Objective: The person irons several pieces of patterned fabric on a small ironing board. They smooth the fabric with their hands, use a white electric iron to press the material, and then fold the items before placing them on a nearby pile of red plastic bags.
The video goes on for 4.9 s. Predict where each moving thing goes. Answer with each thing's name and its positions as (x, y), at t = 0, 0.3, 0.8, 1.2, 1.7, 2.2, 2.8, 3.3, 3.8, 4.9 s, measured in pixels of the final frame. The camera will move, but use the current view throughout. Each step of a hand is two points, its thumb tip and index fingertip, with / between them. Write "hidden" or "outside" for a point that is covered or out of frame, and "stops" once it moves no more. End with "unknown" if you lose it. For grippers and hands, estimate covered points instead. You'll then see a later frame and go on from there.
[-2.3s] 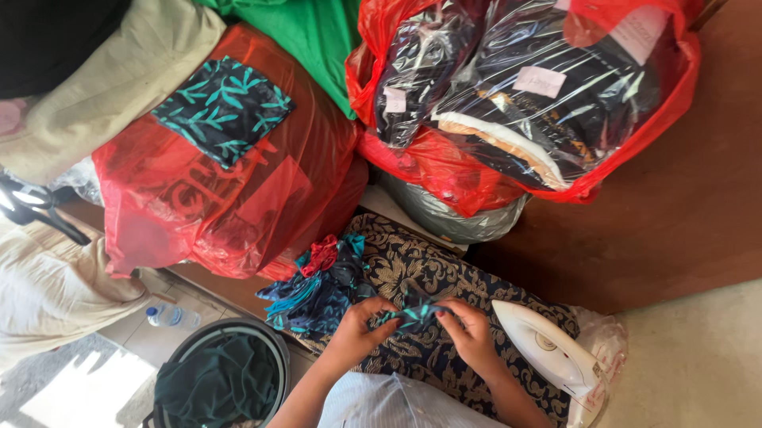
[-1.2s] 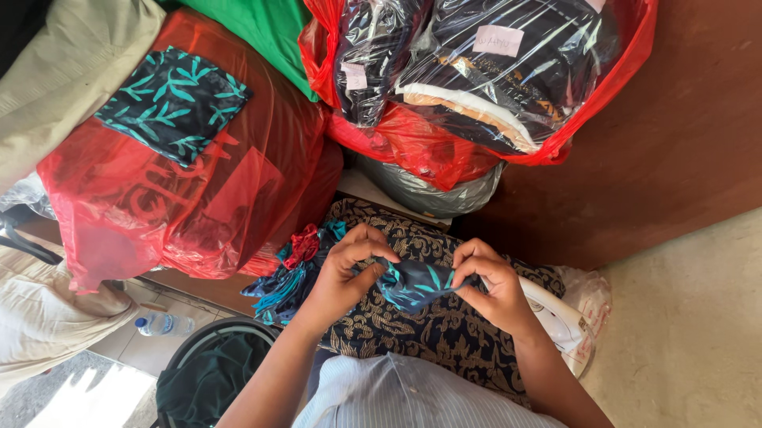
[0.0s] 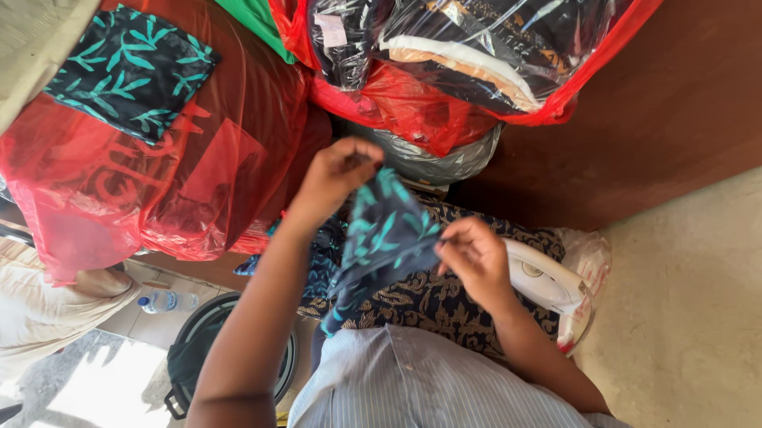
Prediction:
dark fabric with teal leaf print: (383, 240) (415, 264) (417, 271) (421, 269) (410, 277) (403, 262) (398, 267) (399, 268) (399, 268) (376, 275)
white electric iron: (542, 277) (542, 277) (542, 277) (542, 277) (542, 277) (542, 277) (542, 277) (542, 277) (542, 277) (424, 258)
left hand: (372, 170)/(377, 158) (368, 255)/(367, 243) (367, 319)/(365, 300) (355, 316)/(352, 308) (364, 286)/(361, 276) (357, 253)/(353, 235) (354, 274)/(345, 271) (380, 279)/(376, 266) (374, 288)/(366, 257) (349, 281)/(342, 268)
right hand: (440, 248)/(445, 238) (474, 264)/(475, 255) (475, 263)/(479, 259) (485, 277)/(483, 269) (432, 292)/(434, 280) (437, 285)/(433, 280) (412, 269)/(405, 265) (411, 296)/(396, 270) (424, 301)/(410, 265) (407, 273)/(406, 244)

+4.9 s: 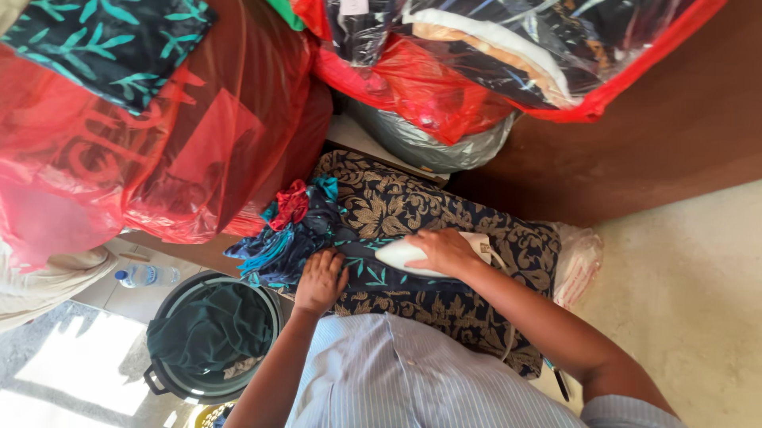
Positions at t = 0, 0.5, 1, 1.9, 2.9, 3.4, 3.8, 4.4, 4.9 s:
dark fabric with teal leaf print: (375, 266) (374, 275) (365, 272) (368, 260) (388, 260) (408, 255) (404, 257) (403, 264) (365, 257)
white electric iron: (431, 254) (404, 249) (410, 255) (430, 255) (469, 261) (527, 268) stops
right hand: (408, 267)/(409, 237) (382, 262)/(382, 232) (384, 273)/(382, 244) (404, 271)/(402, 244) (441, 258)/(447, 235) (464, 260)/(475, 240) (439, 277)/(450, 257) (461, 273)/(468, 274) (361, 273)/(361, 253)

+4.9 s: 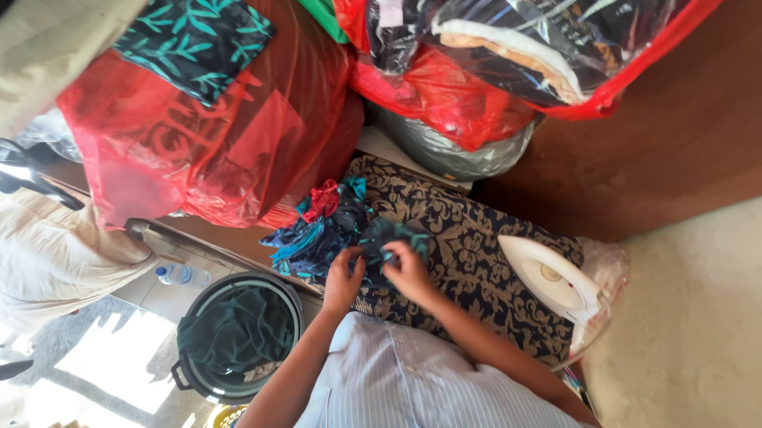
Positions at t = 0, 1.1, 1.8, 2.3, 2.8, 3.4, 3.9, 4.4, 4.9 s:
dark fabric with teal leaf print: (391, 245) (396, 257) (442, 228) (442, 228) (442, 228) (442, 228) (442, 228) (442, 228) (441, 253)
white electric iron: (551, 277) (551, 277) (540, 266) (470, 245) (457, 256) (447, 258) (506, 236) (545, 257) (545, 257)
left hand: (361, 262)/(358, 252) (376, 282)/(360, 243) (389, 274)/(382, 246) (403, 290)/(408, 267) (394, 288)/(395, 269) (394, 286)/(390, 258) (395, 285)/(392, 253) (402, 287)/(400, 258) (411, 293)/(407, 268)
right hand: (384, 267)/(384, 249) (419, 255)/(430, 241) (538, 257)/(551, 244) (463, 244)/(467, 225) (446, 266)/(446, 244) (436, 272)/(436, 248) (492, 235)/(506, 225) (477, 262)/(479, 247) (446, 287)/(446, 281)

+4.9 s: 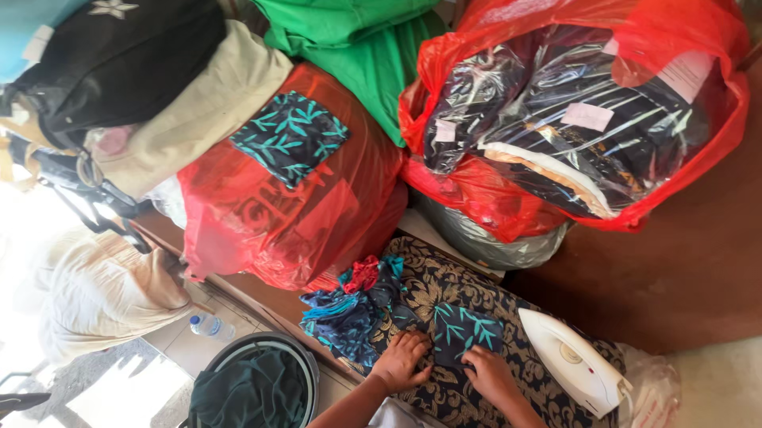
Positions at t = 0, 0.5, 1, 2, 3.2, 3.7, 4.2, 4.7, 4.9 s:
dark fabric with teal leaf print: (464, 334) (437, 348) (436, 362) (355, 173) (292, 118) (270, 102) (309, 132) (294, 117) (297, 114)
left hand: (429, 370)/(428, 343) (423, 355)/(420, 353) (427, 383)/(426, 381) (338, 217)/(313, 183) (290, 151)/(256, 123) (286, 164)/(253, 120) (276, 160)/(285, 138) (318, 156)/(294, 125) (317, 169)/(290, 136)
right hand: (465, 370)/(465, 364) (429, 378)/(429, 362) (453, 384)/(471, 366) (411, 221)/(413, 199) (346, 142)/(350, 122) (298, 99)/(307, 67) (355, 154)/(359, 136) (298, 136)/(294, 115) (294, 145)/(293, 120)

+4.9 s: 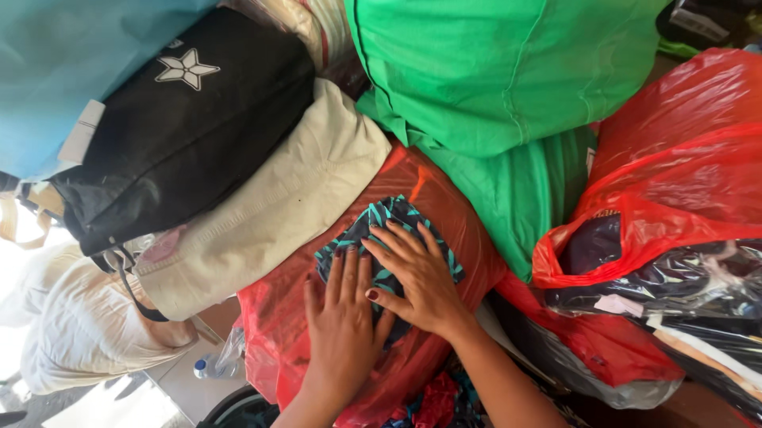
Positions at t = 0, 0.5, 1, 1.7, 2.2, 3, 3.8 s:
dark fabric with teal leaf print: (383, 256) (386, 258) (401, 274) stops
turquoise patterned fabric: hidden hidden hidden (453, 365) outside outside outside
left hand: (391, 313)/(360, 261) (389, 316)/(345, 263) (381, 364)/(344, 309) outside outside outside/(530, 419) outside
right hand: (370, 291)/(367, 240) (370, 281)/(368, 233) (480, 361)/(491, 336) (470, 379)/(474, 374) outside outside outside

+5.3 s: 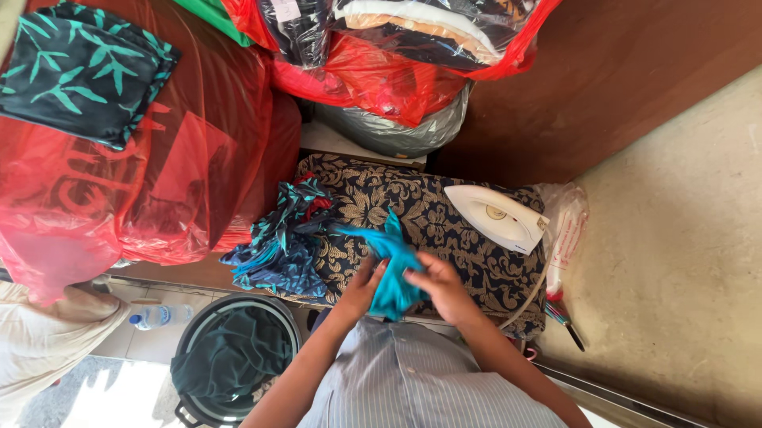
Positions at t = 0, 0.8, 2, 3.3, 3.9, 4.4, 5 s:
turquoise patterned fabric: (391, 269) (420, 260) (392, 239) (386, 240) (385, 238) (377, 223) (376, 227)
left hand: (385, 264)/(380, 249) (378, 239)/(376, 236) (347, 300)/(353, 281) (365, 237)/(360, 230) (367, 264)/(363, 263) (372, 245)/(368, 226) (350, 200)/(339, 181)
right hand: (408, 275)/(400, 264) (473, 226)/(470, 222) (418, 262)/(419, 244) (418, 233)/(422, 217) (402, 190)/(404, 187) (394, 192)/(392, 177) (386, 206)/(396, 185)

